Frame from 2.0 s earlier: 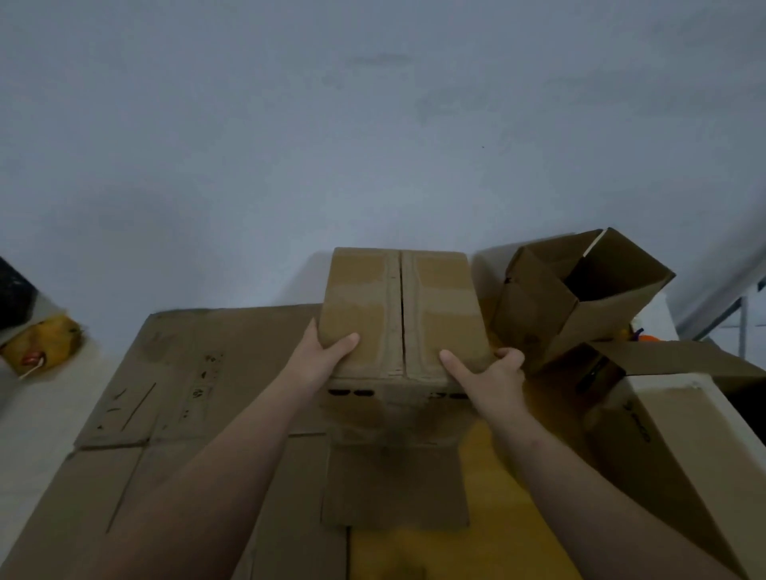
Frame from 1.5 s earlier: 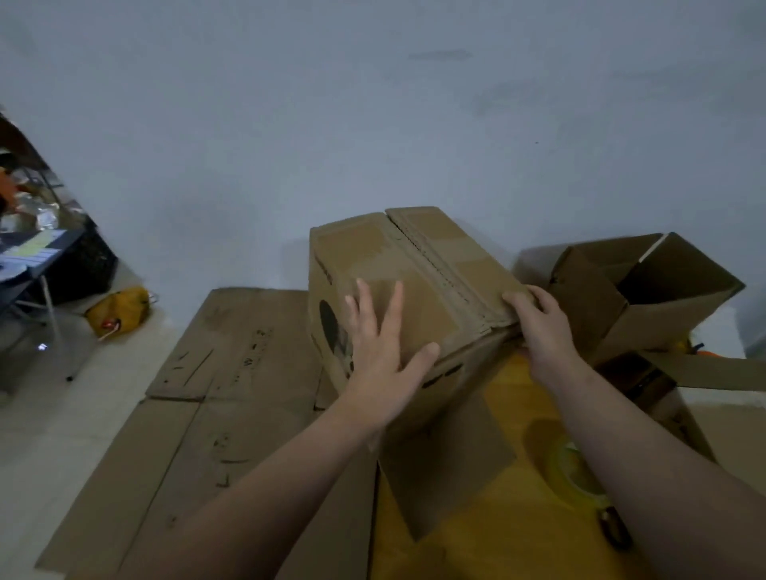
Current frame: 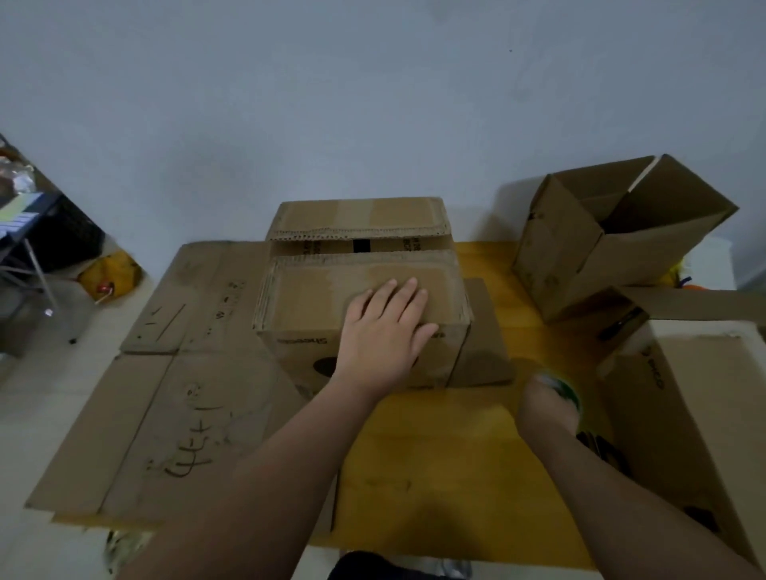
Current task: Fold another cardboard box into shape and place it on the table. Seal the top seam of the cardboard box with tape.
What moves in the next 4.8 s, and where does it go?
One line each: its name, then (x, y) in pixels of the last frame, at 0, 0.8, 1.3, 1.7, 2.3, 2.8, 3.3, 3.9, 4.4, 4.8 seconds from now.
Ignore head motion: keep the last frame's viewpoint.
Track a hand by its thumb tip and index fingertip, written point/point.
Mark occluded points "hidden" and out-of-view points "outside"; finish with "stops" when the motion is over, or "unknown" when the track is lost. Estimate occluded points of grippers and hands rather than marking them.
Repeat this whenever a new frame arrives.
brown cardboard box with black logo: (363, 293) (367, 297) (385, 305) stops
yellow roll of packing tape: (553, 397) (500, 190) (284, 100) (227, 90) (253, 154) (240, 193) (222, 195) (221, 204) (204, 199) (188, 178)
left hand: (429, 322)/(416, 300) (425, 286)/(426, 306) (332, 183)/(332, 191) (289, 165)/(287, 171) (237, 188)/(237, 191) (211, 234)/(222, 240) (223, 244)/(223, 245) (226, 251)/(223, 252) (239, 266)/(230, 265) (304, 265)/(272, 231)
right hand: (531, 395)/(525, 397) (530, 178)/(541, 153) (388, 148)/(410, 103) (359, 129)/(402, 122) (325, 143)/(369, 154) (288, 192)/(301, 184) (278, 198)/(292, 195) (275, 205)/(290, 201) (276, 206)/(294, 199) (274, 216)/(290, 171)

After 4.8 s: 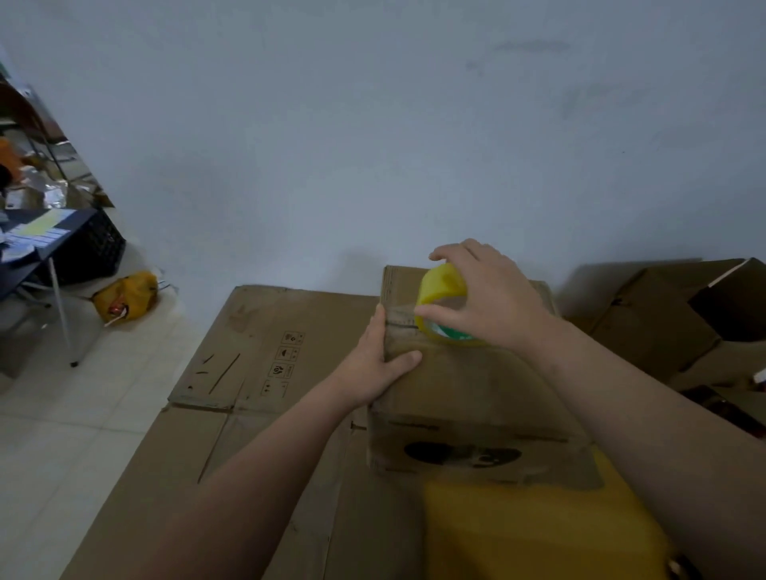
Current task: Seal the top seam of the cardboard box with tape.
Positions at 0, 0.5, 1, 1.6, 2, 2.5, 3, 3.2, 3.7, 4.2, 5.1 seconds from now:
brown cardboard box with black logo: (469, 380) (456, 369) (453, 368) (459, 367) (455, 366) (452, 368) (448, 367) stops
yellow roll of packing tape: (450, 304) (456, 287) (514, 289) (528, 316) (525, 317) (545, 311) (581, 297) (597, 326) (580, 330) (589, 326) (631, 396)
left hand: (423, 348)/(377, 301) (417, 332)/(400, 259) (402, 327)/(385, 270) (433, 331)/(403, 281) (442, 343)/(420, 296) (448, 335)/(430, 295) (454, 336)/(430, 291) (459, 339)/(436, 293) (502, 349)/(491, 310) (526, 355)/(501, 306) (535, 360)/(516, 312)
right hand: (415, 301)/(428, 254) (455, 292)/(480, 229) (502, 281)/(478, 260) (506, 297)/(485, 281) (507, 297)/(486, 285) (533, 276)/(539, 280) (550, 237)/(577, 272) (558, 277)/(587, 303) (549, 282)/(571, 304) (573, 274)/(576, 291) (585, 339)/(607, 372)

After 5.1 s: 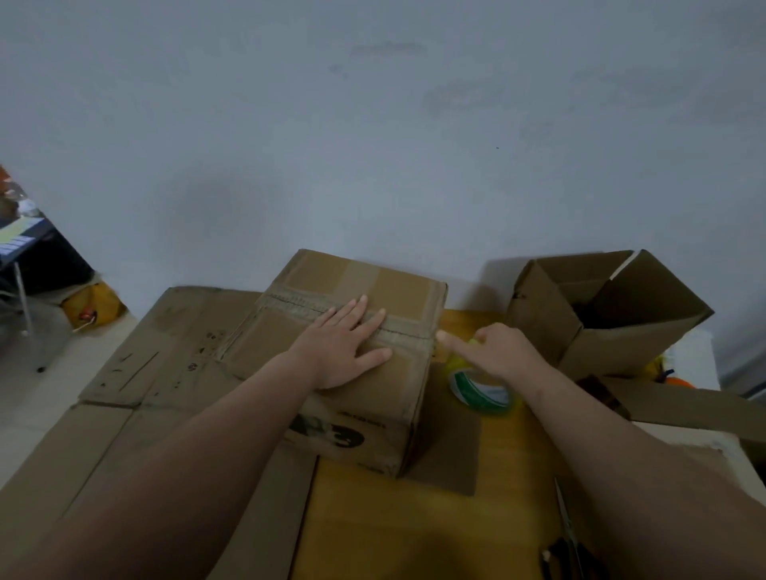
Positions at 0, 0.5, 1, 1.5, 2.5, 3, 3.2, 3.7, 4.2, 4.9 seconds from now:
brown cardboard box with black logo: (341, 356) (345, 357) (347, 357) (366, 363) (399, 366) (397, 358) (396, 352) (399, 352) stops
yellow roll of packing tape: (481, 383) (474, 383) (467, 385) (472, 443) (373, 456) (373, 456) (367, 451) (363, 476) (369, 463) (376, 459)
left hand: (389, 349)/(384, 303) (401, 350)/(398, 312) (396, 341)/(354, 296) (419, 433)/(428, 352) (344, 377)/(348, 346) (335, 386)/(315, 375) (373, 414)/(368, 430) (364, 432)/(350, 470) (367, 422)/(361, 451) (374, 430)/(369, 428)
right hand: (438, 328)/(471, 361) (418, 331)/(468, 364) (417, 333)/(467, 353) (456, 364)/(469, 419) (454, 399)/(469, 355) (375, 382)/(379, 332) (373, 379)/(364, 338) (376, 381)/(366, 340) (372, 385)/(378, 335) (376, 394)/(382, 334)

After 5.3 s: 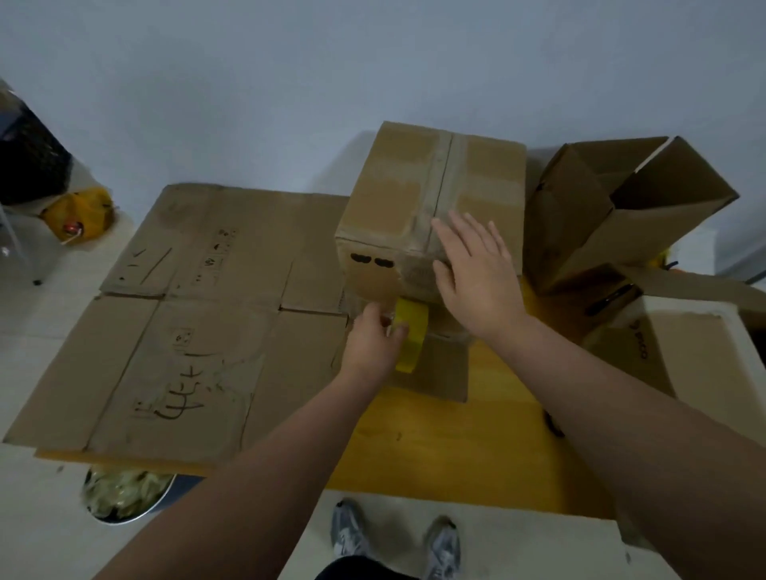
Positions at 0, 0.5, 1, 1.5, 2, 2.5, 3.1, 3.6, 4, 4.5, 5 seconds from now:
yellow roll of packing tape: (408, 335) (410, 335) (410, 335) (405, 335) (401, 350) (396, 346) (388, 357) (385, 402) (423, 403) (375, 324) (366, 317)
black-handled scissors: (553, 422) (570, 397) (512, 384) (486, 330) (473, 318) (456, 308) (456, 326) (514, 391) (508, 396) stops
left hand: (404, 316)/(388, 306) (471, 374)/(468, 357) (440, 365)/(437, 349) (417, 292)/(391, 283) (403, 300)/(407, 307) (401, 293)/(403, 300) (399, 310)/(398, 312) (390, 352)/(383, 355) (426, 361)/(421, 363) (389, 288)/(386, 295) (387, 278)/(381, 285)
right hand: (436, 257)/(435, 218) (567, 411)/(578, 403) (514, 409)/(519, 379) (493, 364)/(484, 333) (483, 335)/(465, 314) (461, 325)/(448, 307) (458, 345)/(449, 320) (506, 409)/(526, 385) (507, 410)/(519, 419) (423, 225)/(423, 191) (403, 253)/(413, 209)

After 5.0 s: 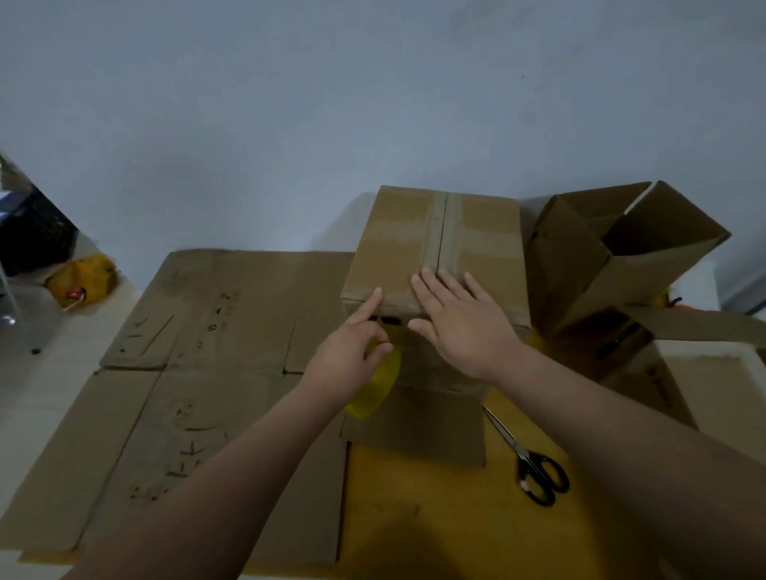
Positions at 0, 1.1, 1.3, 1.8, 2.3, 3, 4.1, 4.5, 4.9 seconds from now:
yellow roll of packing tape: (375, 383) (367, 378) (381, 391) (415, 397) (415, 342) (397, 293) (444, 281) (426, 279) (447, 291)
left hand: (393, 342)/(387, 350) (370, 336)/(371, 337) (387, 345)/(386, 347) (397, 343)/(393, 338) (347, 294)/(347, 311) (344, 276)/(340, 293) (326, 278)/(330, 294) (316, 272)/(320, 288) (303, 275)/(306, 289)
right hand: (408, 316)/(414, 271) (392, 339)/(394, 316) (392, 346)/(391, 349) (391, 344)/(400, 349) (419, 394)/(441, 329) (385, 289)/(430, 249) (415, 235)/(461, 227) (408, 240)/(423, 220) (407, 258)/(420, 236)

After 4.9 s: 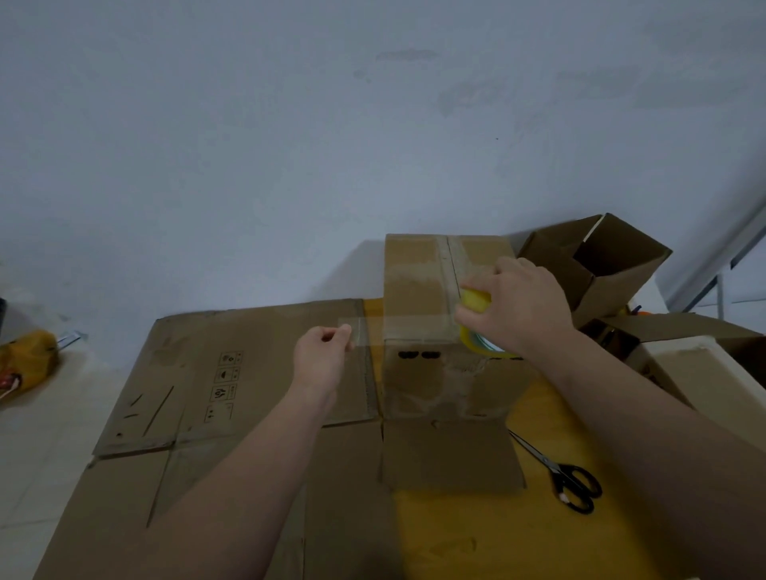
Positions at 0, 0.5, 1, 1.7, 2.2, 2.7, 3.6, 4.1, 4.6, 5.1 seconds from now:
yellow roll of packing tape: (488, 323) (480, 326) (465, 324) (465, 327) (468, 326) (473, 323) (499, 313) (578, 308) (570, 319) (577, 311)
left hand: (345, 324)/(351, 338) (352, 325)/(349, 339) (355, 342)/(356, 357) (354, 333)/(354, 335) (379, 352)/(382, 349) (395, 358)/(412, 304) (395, 340)/(415, 303) (392, 343)/(414, 302) (492, 359)/(472, 305) (494, 354)/(479, 303)
right hand: (453, 298)/(456, 277) (448, 305)/(451, 288) (434, 309)/(448, 302) (434, 310)/(443, 295) (436, 309)/(441, 289) (437, 305)/(443, 285) (478, 292)/(490, 272) (529, 284)/(535, 267) (519, 293)/(530, 281) (550, 282)/(557, 285)

